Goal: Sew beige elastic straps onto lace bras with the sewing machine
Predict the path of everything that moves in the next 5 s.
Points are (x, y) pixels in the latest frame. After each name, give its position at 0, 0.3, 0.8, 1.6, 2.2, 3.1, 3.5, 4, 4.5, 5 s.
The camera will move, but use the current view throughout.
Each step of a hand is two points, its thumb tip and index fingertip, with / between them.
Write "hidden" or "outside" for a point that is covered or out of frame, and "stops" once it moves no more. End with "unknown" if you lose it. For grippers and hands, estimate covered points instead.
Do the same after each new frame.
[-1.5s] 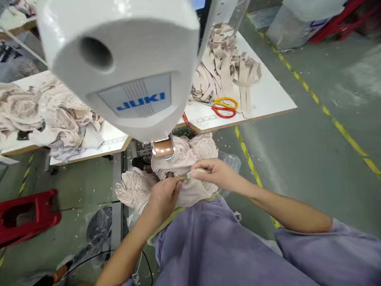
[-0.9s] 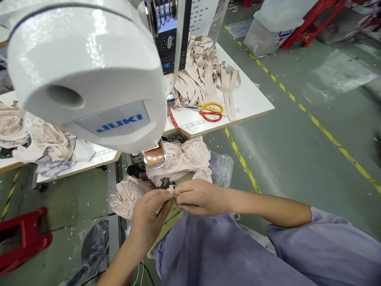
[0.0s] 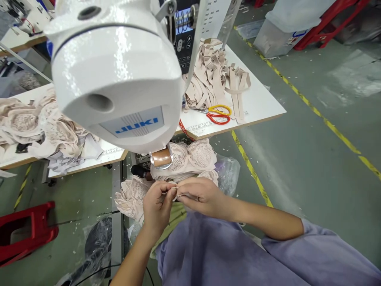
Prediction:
beige lace bra: (205, 176) (200, 176) (191, 195) (188, 187) (182, 179) (183, 170) (185, 165) (187, 167) (180, 169) (186, 204)
left hand: (173, 190)/(175, 189) (171, 186)/(174, 186) (173, 185)/(177, 184) (165, 172)/(166, 171) (155, 171)/(161, 159) (158, 165)/(161, 156) (156, 167)/(160, 156) (156, 168)/(160, 158) (153, 169)/(156, 162) (162, 183)/(169, 183)
right hand: (180, 196)/(179, 202) (178, 189)/(175, 193) (183, 179)/(181, 183) (173, 165)/(174, 170) (165, 155)/(165, 155) (173, 149)/(163, 145) (170, 144)/(158, 140) (170, 145)/(158, 138) (170, 149)/(161, 138) (177, 193)/(182, 199)

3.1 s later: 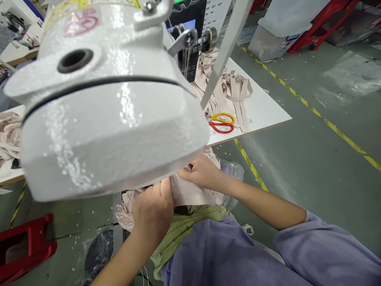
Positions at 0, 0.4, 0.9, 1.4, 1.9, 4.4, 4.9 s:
beige lace bra: (192, 192) (193, 187) (195, 189) (188, 191) (198, 235) hidden (167, 215)
red and yellow scissors: (218, 122) (218, 122) (218, 122) (218, 122) (218, 122) (235, 211) (186, 218)
left hand: (164, 186)/(166, 176) (162, 188)/(165, 175) (162, 189)/(165, 177) (158, 190)/(161, 181) (169, 210)/(176, 207) unknown
right hand: (179, 167)/(168, 164) (176, 163)/(162, 158) (175, 164)/(162, 156) (176, 168)/(165, 155) (187, 222)/(192, 226) (227, 214)/(220, 200) (191, 218)/(183, 207)

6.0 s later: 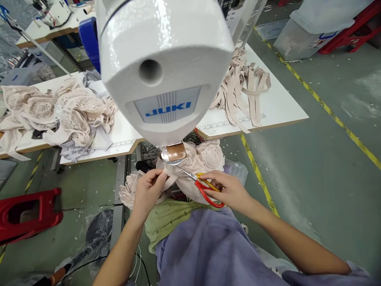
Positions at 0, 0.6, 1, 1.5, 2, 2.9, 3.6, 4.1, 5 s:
beige lace bra: (188, 186) (202, 183) (209, 193) (199, 161) (197, 159) (194, 159) (199, 156) (201, 175) (202, 196)
red and yellow scissors: (202, 185) (222, 113) stops
left hand: (165, 173)/(170, 175) (174, 172)/(175, 176) (195, 166)/(193, 181) (173, 157)/(174, 151) (171, 156)/(172, 151) (166, 156)/(165, 153) (173, 157)/(173, 153) (170, 162)/(173, 160) (187, 188)/(191, 187)
right hand: (205, 189)/(200, 180) (214, 138)/(210, 136) (202, 157)/(195, 164) (180, 131)/(182, 131) (176, 129)/(182, 129) (175, 129)/(176, 131) (183, 126)/(183, 129) (193, 138)/(191, 148) (212, 194)/(206, 194)

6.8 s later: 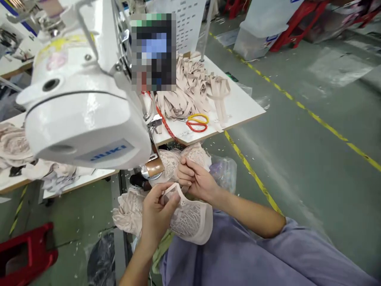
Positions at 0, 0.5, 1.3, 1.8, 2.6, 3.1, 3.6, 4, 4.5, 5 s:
beige lace bra: (190, 219) (183, 221) (182, 210) (171, 195) (164, 194) (165, 190) (165, 188) (170, 186) (171, 185) (172, 183)
beige elastic strap: (183, 164) (184, 181) (170, 182) (160, 166) (158, 169) (158, 165) (157, 162) (157, 159) stops
left hand: (176, 195)/(173, 187) (178, 200)/(172, 214) (170, 196)/(167, 208) (154, 188)/(160, 179) (152, 179)/(157, 172) (150, 173)/(155, 168) (152, 173)/(155, 167) (151, 175)/(155, 169) (147, 178)/(150, 174) (149, 177)/(152, 171)
right hand: (184, 159)/(185, 164) (186, 156)/(185, 158) (166, 194)/(166, 199) (157, 156)/(160, 156) (149, 148)/(148, 148) unknown

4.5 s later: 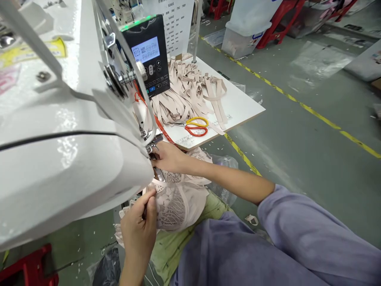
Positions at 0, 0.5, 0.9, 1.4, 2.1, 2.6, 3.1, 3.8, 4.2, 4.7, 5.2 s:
beige lace bra: (179, 205) (179, 203) (179, 200) (182, 200) (183, 198) (183, 202) (182, 201) (183, 198) (179, 200) (173, 205) (171, 203)
beige elastic strap: (160, 175) (159, 173) (156, 170) hidden hidden hidden hidden hidden (161, 172) (157, 168) (155, 162)
left hand: (151, 200)/(153, 192) (153, 198)/(155, 190) (155, 202)/(142, 191) (169, 198)/(161, 182) (166, 197)/(161, 181) (170, 195)/(161, 179) (169, 195)/(160, 181) (168, 194)/(160, 179) (157, 199)/(143, 187) (144, 194)/(151, 188) (138, 198)/(149, 200)
right hand: (147, 162)/(147, 159) (150, 162)/(150, 160) (153, 160)/(153, 160) (153, 159)/(149, 158) (153, 160)/(151, 157) (154, 160)/(151, 160) (154, 159)/(149, 159) (153, 158)/(148, 158) (158, 159)/(157, 154) (162, 184)/(166, 176) (162, 185)/(166, 176)

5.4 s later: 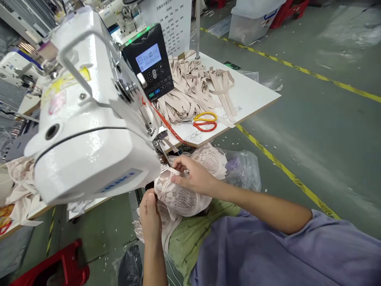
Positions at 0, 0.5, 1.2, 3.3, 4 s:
beige lace bra: (182, 195) (218, 216) (196, 228) (170, 229) (175, 216)
beige elastic strap: (165, 156) (176, 173) (109, 244) (173, 212) (188, 204)
left hand: (151, 191)/(161, 191) (176, 203)/(187, 201) (52, 252)/(47, 261) (175, 224)/(182, 207) (178, 227)/(186, 235)
right hand: (170, 179)/(173, 169) (195, 195)/(188, 192) (219, 208)/(219, 211) (180, 219)/(183, 217) (201, 200)/(201, 201)

